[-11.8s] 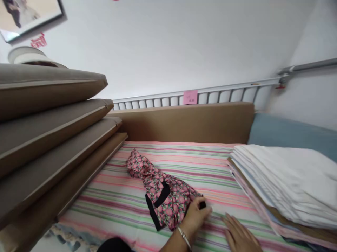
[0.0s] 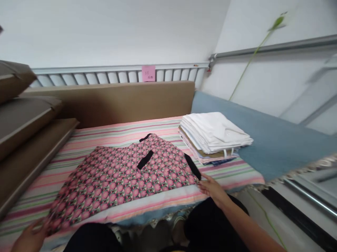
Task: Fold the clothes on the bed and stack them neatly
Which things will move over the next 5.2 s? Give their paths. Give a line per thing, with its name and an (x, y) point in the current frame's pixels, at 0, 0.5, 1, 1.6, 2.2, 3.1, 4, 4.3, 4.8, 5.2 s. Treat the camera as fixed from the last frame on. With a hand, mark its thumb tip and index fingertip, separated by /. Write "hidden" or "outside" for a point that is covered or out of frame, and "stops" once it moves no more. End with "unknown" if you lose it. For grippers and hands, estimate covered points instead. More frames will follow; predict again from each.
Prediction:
pink floral garment with black trim: (129, 178) (134, 174) (134, 174) (134, 174) (124, 168) (117, 173) (120, 183) (121, 182) (126, 182) (133, 184)
right hand: (202, 178)/(200, 171) (171, 184)/(168, 173) (172, 186)/(169, 174) (172, 182)/(169, 172) (153, 138)/(151, 135) (161, 163)/(157, 164) (171, 163)/(168, 162) (171, 168)/(168, 167) (170, 163)/(169, 164) (147, 167)/(147, 161)

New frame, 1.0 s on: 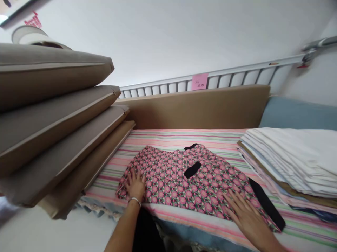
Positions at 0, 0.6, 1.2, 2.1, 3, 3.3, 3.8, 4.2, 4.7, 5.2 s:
pink floral garment with black trim: (187, 180) (187, 180) (170, 170) (166, 172) (167, 183) (168, 181) (171, 184) (176, 188) (176, 188) (171, 181)
right hand: (227, 213)/(221, 196) (227, 207)/(222, 193) (200, 148)/(198, 144) (213, 178)/(206, 177) (226, 183)/(221, 180) (227, 189)/(220, 186) (226, 182)/(223, 183) (193, 177)/(192, 171) (157, 173)/(158, 165) (144, 160)/(143, 158)

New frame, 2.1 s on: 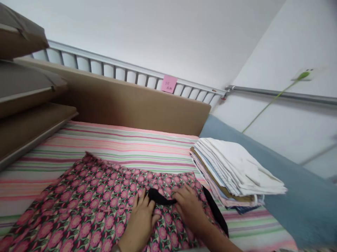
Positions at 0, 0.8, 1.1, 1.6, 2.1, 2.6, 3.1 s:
pink floral garment with black trim: (121, 209) (121, 227) (122, 222) (127, 222) (132, 221) (132, 221) (127, 214)
left hand: (158, 214)/(158, 200) (92, 169)/(82, 163) (92, 185)/(83, 177) (72, 199)/(63, 193) (120, 196)/(116, 185) (91, 189)/(91, 180) (87, 188)/(93, 179)
right hand: (179, 198)/(173, 198) (188, 198)/(183, 194) (190, 207)/(183, 203) (190, 200)/(185, 199) (156, 197)/(155, 187) (104, 203)/(107, 186) (81, 179)/(79, 176)

